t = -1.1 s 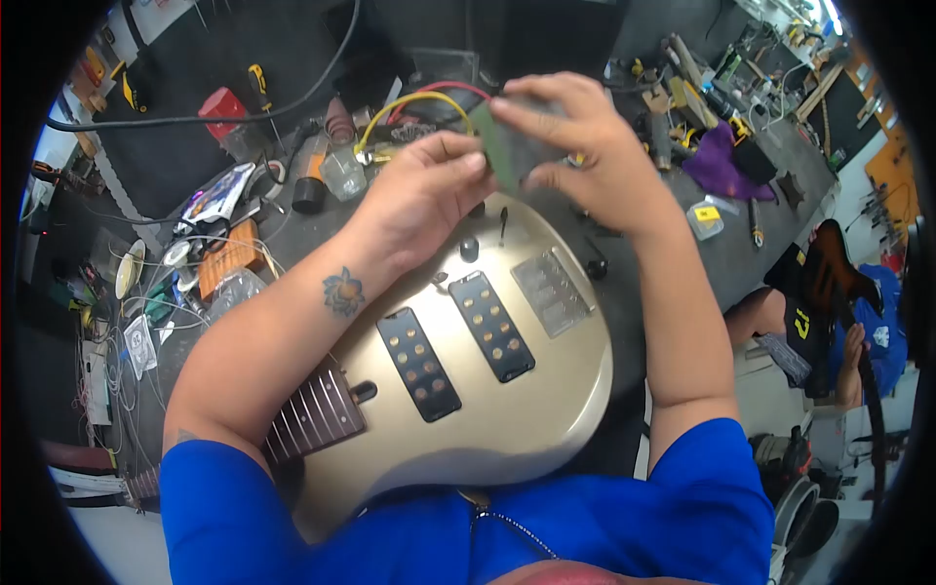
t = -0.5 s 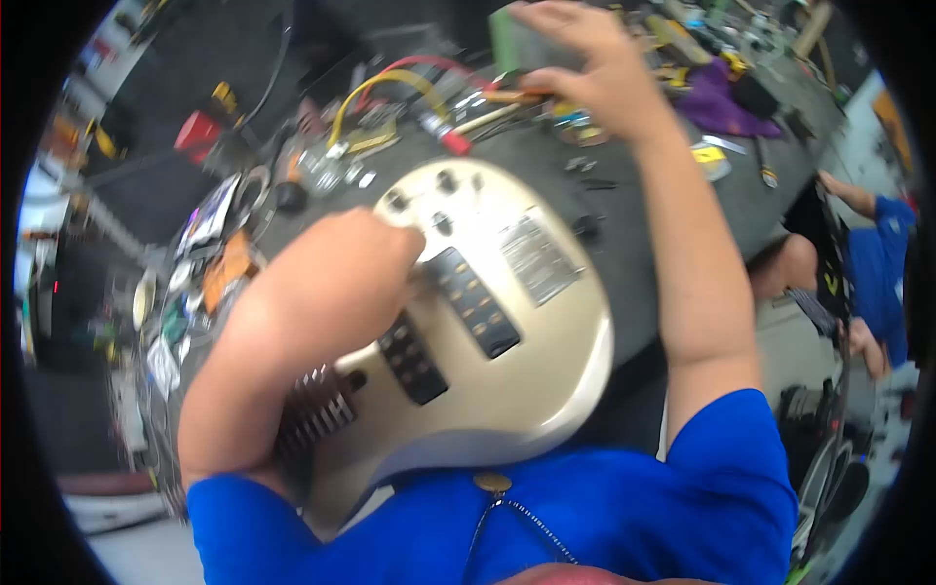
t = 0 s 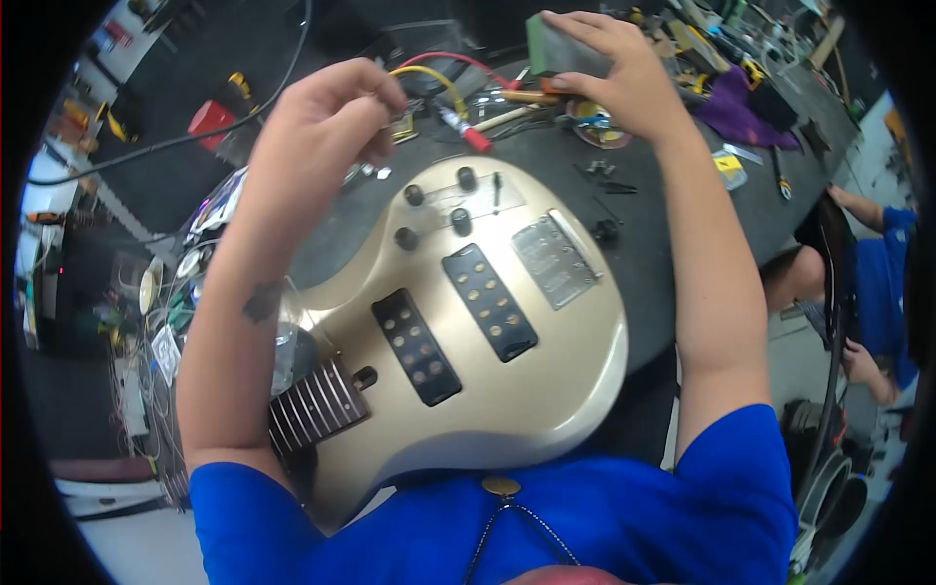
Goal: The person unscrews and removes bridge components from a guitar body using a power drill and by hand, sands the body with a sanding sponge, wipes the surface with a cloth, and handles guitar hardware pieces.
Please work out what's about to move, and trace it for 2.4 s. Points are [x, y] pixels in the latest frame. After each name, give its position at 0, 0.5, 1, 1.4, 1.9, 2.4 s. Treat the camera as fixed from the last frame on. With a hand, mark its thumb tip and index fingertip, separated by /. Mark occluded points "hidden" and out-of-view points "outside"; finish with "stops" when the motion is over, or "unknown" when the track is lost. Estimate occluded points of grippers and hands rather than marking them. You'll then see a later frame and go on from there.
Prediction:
green and gray sanding sponge: [565, 47] [564, 49] [555, 50] [562, 56] [517, 65] [489, 91]
left hand: [381, 115]/[401, 110] [420, 142]/[427, 128] [425, 135]/[432, 121] [400, 119]/[422, 90] [417, 126]/[427, 97] [424, 120]/[426, 95]
right hand: [566, 88]/[549, 19] [551, 85]/[544, 5] [540, 86]/[542, 10] [554, 90]/[544, 27] [530, 119]/[505, 23] [507, 146]/[468, 44]

